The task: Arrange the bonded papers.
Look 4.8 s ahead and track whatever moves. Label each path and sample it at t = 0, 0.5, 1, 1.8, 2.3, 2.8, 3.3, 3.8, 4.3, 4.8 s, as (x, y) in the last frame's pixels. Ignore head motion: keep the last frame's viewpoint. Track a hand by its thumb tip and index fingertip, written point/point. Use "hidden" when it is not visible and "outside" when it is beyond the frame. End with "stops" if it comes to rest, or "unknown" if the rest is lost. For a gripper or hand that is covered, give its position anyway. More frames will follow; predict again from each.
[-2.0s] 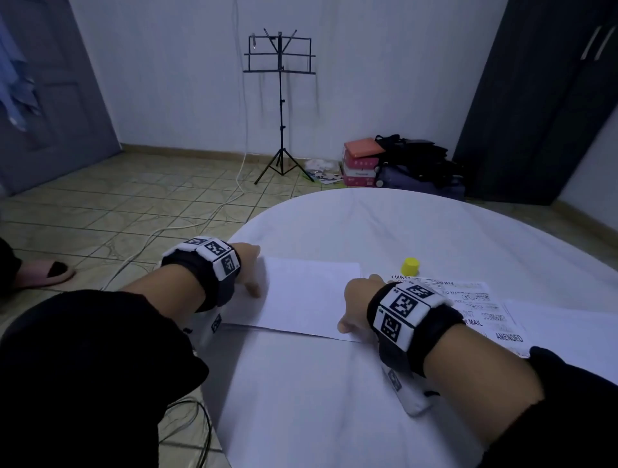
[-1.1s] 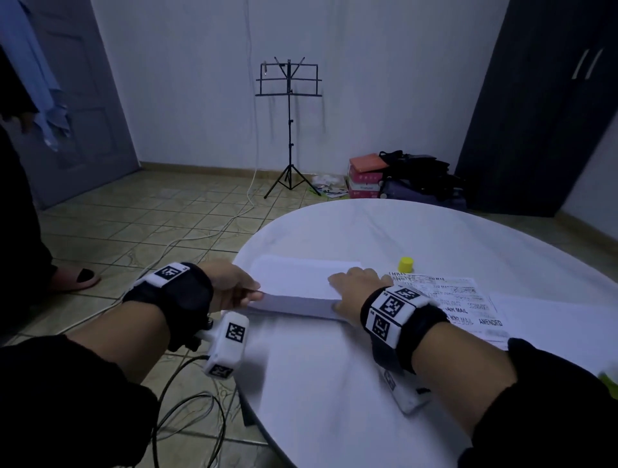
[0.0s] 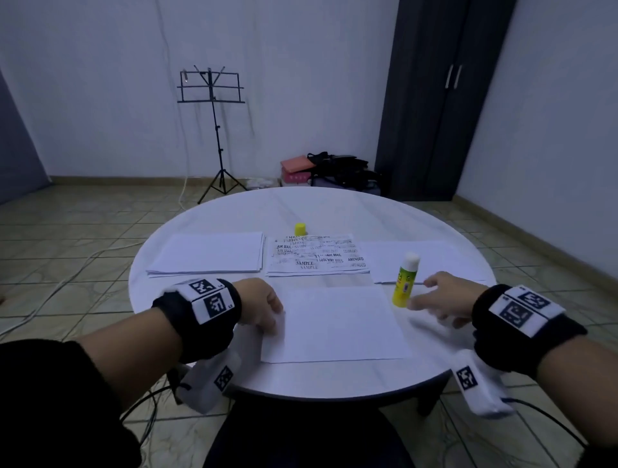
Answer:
yellow glue stick: (406, 281) (352, 257) (279, 259) (373, 264) (275, 287) (320, 317) (391, 295) (391, 293) (427, 268) (417, 286)
left hand: (276, 330)/(281, 309) (287, 345)/(284, 312) (277, 346)/(277, 319) (271, 345)/(281, 305) (271, 344)/(275, 285) (267, 356)/(277, 300) (264, 354)/(297, 288) (264, 354)/(300, 298) (265, 355)/(301, 296) (276, 329)/(300, 278)
right hand: (407, 306)/(421, 291) (353, 270)/(361, 272) (268, 257)/(283, 259) (364, 263)/(375, 262) (261, 286)/(279, 284) (310, 317)/(318, 311) (382, 296)/(391, 296) (380, 291)/(396, 293) (423, 286)/(422, 273) (416, 313)/(409, 295)

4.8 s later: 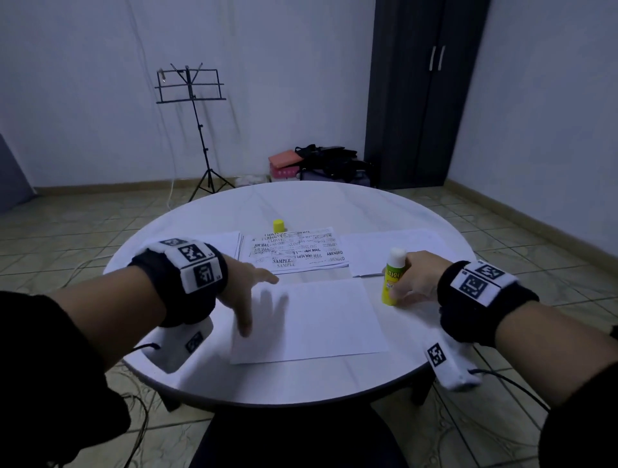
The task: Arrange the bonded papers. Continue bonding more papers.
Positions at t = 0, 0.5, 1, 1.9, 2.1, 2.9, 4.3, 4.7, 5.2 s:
white paper sheet: (398, 245) (398, 245) (396, 246) (401, 239) (397, 230) (289, 250) (305, 313) stops
left hand: (246, 334)/(273, 278) (339, 260)/(336, 240) (362, 254)/(348, 233) (364, 250)/(371, 243) (360, 240)/(366, 233) (235, 271)/(249, 250) (246, 346)/(250, 331) stops
right hand: (392, 305)/(387, 287) (424, 254)/(419, 246) (419, 266)/(428, 258) (410, 272)/(420, 247) (413, 253)/(422, 238) (404, 300)/(414, 326) (362, 334)/(382, 330) (364, 336)/(383, 335) (365, 337)/(382, 337)

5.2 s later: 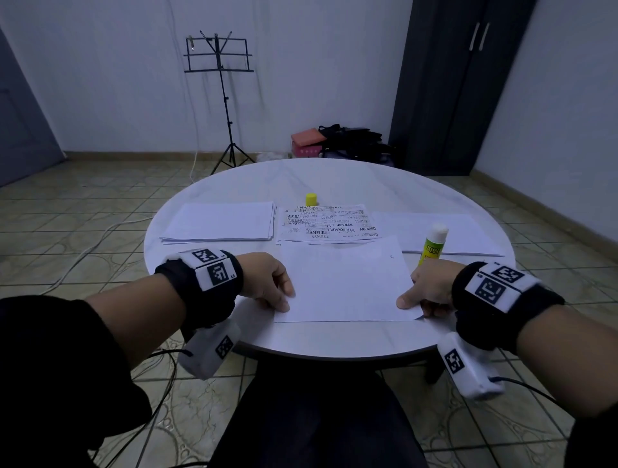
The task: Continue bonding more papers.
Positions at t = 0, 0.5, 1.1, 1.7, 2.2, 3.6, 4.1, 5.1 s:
white paper sheet: (344, 280) (345, 281) (347, 287) (337, 288) (337, 288) (337, 288) (337, 288) (330, 290)
left hand: (287, 309)/(291, 294) (288, 308)/(291, 295) (288, 312)/(294, 287) (397, 308)/(385, 263) (277, 318)/(286, 263) (261, 321)/(273, 264) (259, 323)/(274, 263) (264, 289)/(281, 263)
right hand: (399, 307)/(417, 308) (399, 305)/(425, 302) (399, 307)/(421, 293) (401, 305)/(399, 291) (406, 304)/(402, 286) (394, 320)/(370, 275) (399, 322)/(372, 270) (402, 324)/(381, 278)

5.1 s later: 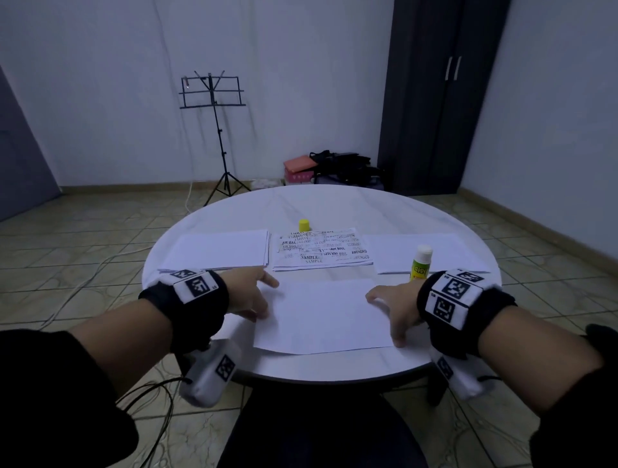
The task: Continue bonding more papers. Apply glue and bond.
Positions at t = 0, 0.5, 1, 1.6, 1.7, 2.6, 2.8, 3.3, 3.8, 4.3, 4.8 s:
white paper sheet: (324, 314) (315, 272) (313, 244) (315, 245) (315, 244) (313, 234) stops
left hand: (261, 316)/(276, 289) (260, 278)/(270, 261) (298, 264)/(280, 246) (301, 277)/(289, 262) (300, 275)/(287, 261) (358, 296)/(347, 281) (374, 295)/(364, 279) (388, 263)/(375, 233) (393, 263)/(375, 229) (396, 263)/(374, 224) (386, 238)/(386, 229)
right hand: (395, 344)/(373, 299) (355, 282)/(370, 277) (348, 238)/(349, 242) (343, 272)/(349, 247) (344, 269)/(349, 249) (366, 307)/(374, 306) (393, 319)/(394, 316) (451, 272)/(447, 271) (452, 261)/(441, 257) (448, 268)/(442, 261) (449, 280)/(441, 275)

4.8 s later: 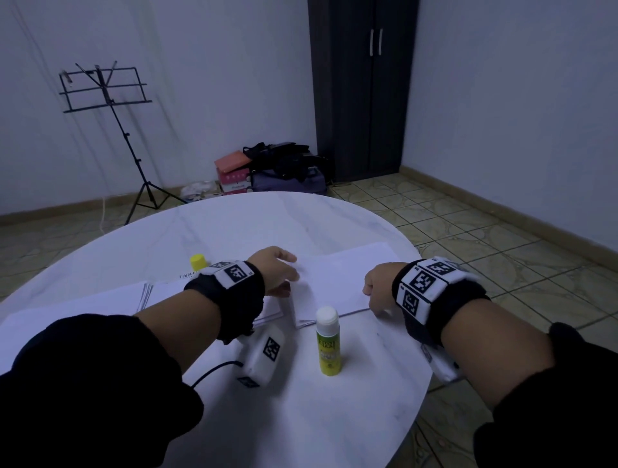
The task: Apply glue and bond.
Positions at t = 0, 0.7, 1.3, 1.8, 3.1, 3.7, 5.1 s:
yellow glue stick: (328, 342) (328, 342) (328, 342) (320, 354) (200, 345) (74, 431) (280, 388)
white paper sheet: (346, 281) (344, 271) (255, 297) (224, 365) (234, 395) stops
left hand: (296, 276)/(297, 262) (309, 291)/(307, 280) (202, 324)/(208, 297) (146, 431)/(164, 387) outside/(152, 435) outside/(132, 393) outside/(180, 393)
right hand: (383, 310)/(375, 300) (363, 291)/(368, 282) (357, 359)/(346, 302) (321, 374)/(327, 341) (207, 327)/(227, 323) (84, 404)/(122, 396) (277, 370)/(298, 367)

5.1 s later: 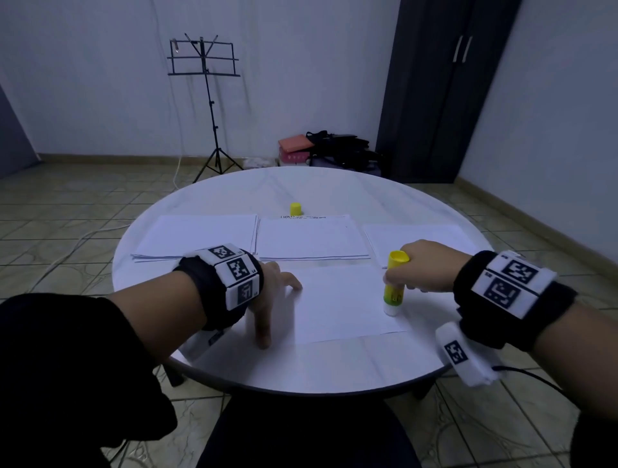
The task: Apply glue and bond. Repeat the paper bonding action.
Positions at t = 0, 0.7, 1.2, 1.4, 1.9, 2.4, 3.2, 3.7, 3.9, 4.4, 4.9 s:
yellow glue stick: (395, 283) (418, 251) (420, 264) (424, 250) stops
white paper sheet: (198, 235) (198, 235) (198, 235) (198, 235) (198, 235) (201, 234) (191, 226) (193, 205) (208, 210) (313, 273) (324, 298)
left hand: (266, 347)/(298, 287) (262, 343)/(292, 286) (255, 335)/(287, 277) (254, 329)/(283, 270) (177, 252)/(184, 238) (166, 251)/(165, 227) unknown
right hand: (385, 278)/(400, 280) (414, 263)/(416, 251) (419, 288)/(431, 277) (408, 302)/(423, 299) (267, 251)/(285, 251) (216, 243)/(249, 228) (223, 234)/(231, 228) (218, 207)/(226, 210) (244, 225)/(246, 217) (368, 288)/(378, 275) (378, 321)/(396, 307)

